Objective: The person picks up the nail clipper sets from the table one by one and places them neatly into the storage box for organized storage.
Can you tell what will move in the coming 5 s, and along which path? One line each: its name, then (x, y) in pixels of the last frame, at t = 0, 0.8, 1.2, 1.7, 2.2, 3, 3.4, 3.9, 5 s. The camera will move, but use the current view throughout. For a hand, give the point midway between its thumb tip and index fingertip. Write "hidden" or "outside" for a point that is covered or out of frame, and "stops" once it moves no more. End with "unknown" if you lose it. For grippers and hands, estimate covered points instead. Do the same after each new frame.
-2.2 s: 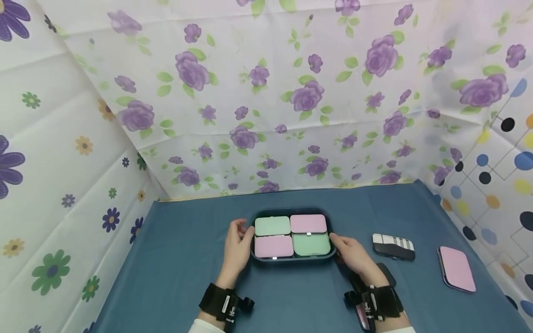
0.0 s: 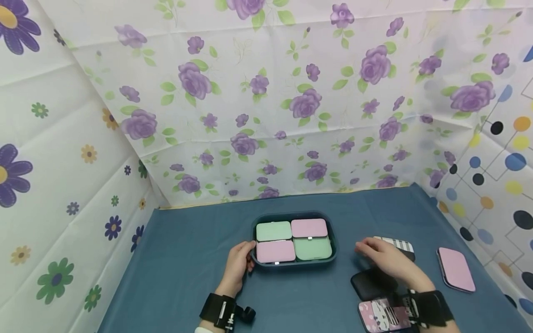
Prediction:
black nail clipper case: (374, 283) (373, 281) (372, 282) (373, 282) (374, 283) (374, 281) (373, 277) (374, 278) (365, 261)
right hand: (351, 245) (364, 272) (364, 273) (365, 278) (366, 279) (366, 279) (364, 278) (366, 278) (354, 258)

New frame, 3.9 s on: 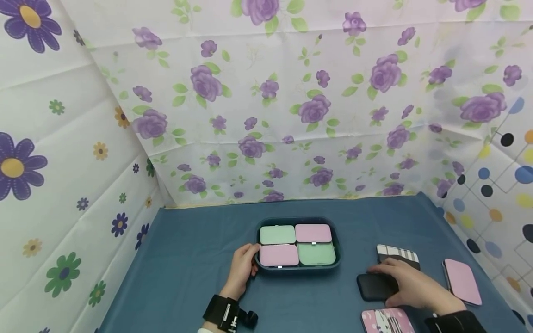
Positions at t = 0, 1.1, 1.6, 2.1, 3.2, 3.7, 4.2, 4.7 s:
black nail clipper case: (379, 286) (370, 268) (365, 263) (348, 256) (323, 246) (316, 251) stops
right hand: (370, 286) (359, 265) (356, 261) (339, 255) (317, 245) stops

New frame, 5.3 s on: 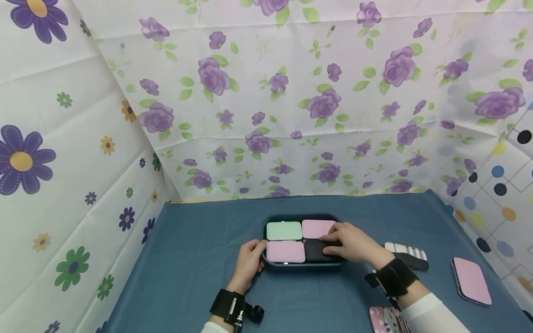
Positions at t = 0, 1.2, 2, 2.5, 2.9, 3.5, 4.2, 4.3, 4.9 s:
right hand: (317, 243) (332, 241) (390, 239) (398, 252) (393, 251) stops

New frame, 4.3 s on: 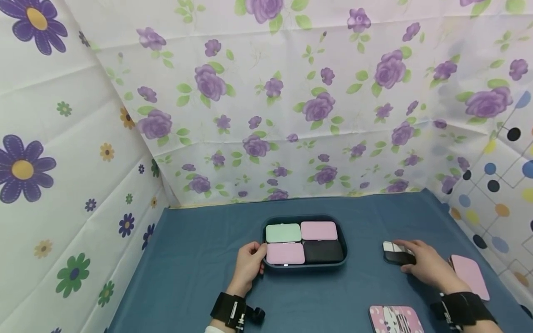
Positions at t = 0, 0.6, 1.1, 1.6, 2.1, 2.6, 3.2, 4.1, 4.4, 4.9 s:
black and white plaid nail clipper case: (403, 253) (402, 253) (402, 253) (401, 250) (399, 250) (383, 240) (339, 235) (320, 231) (309, 231) (300, 233)
right hand: (390, 252) (390, 251) (390, 251) (392, 248) (390, 248) (374, 240) (331, 231) (312, 229) (301, 229) (293, 231)

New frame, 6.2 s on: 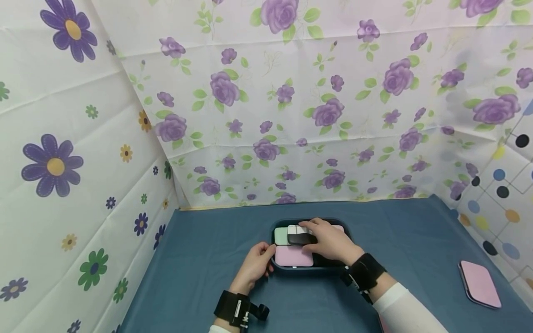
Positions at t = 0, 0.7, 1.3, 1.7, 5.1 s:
black and white plaid nail clipper case: (305, 236) (291, 236) stops
right hand: (297, 234) (284, 234) stops

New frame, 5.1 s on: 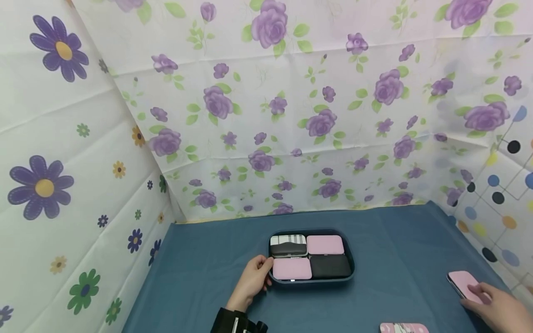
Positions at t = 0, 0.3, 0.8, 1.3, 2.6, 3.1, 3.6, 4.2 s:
plain pink nail clipper case: hidden hidden hidden (455, 286) (371, 247) (348, 242) (332, 240) (324, 240)

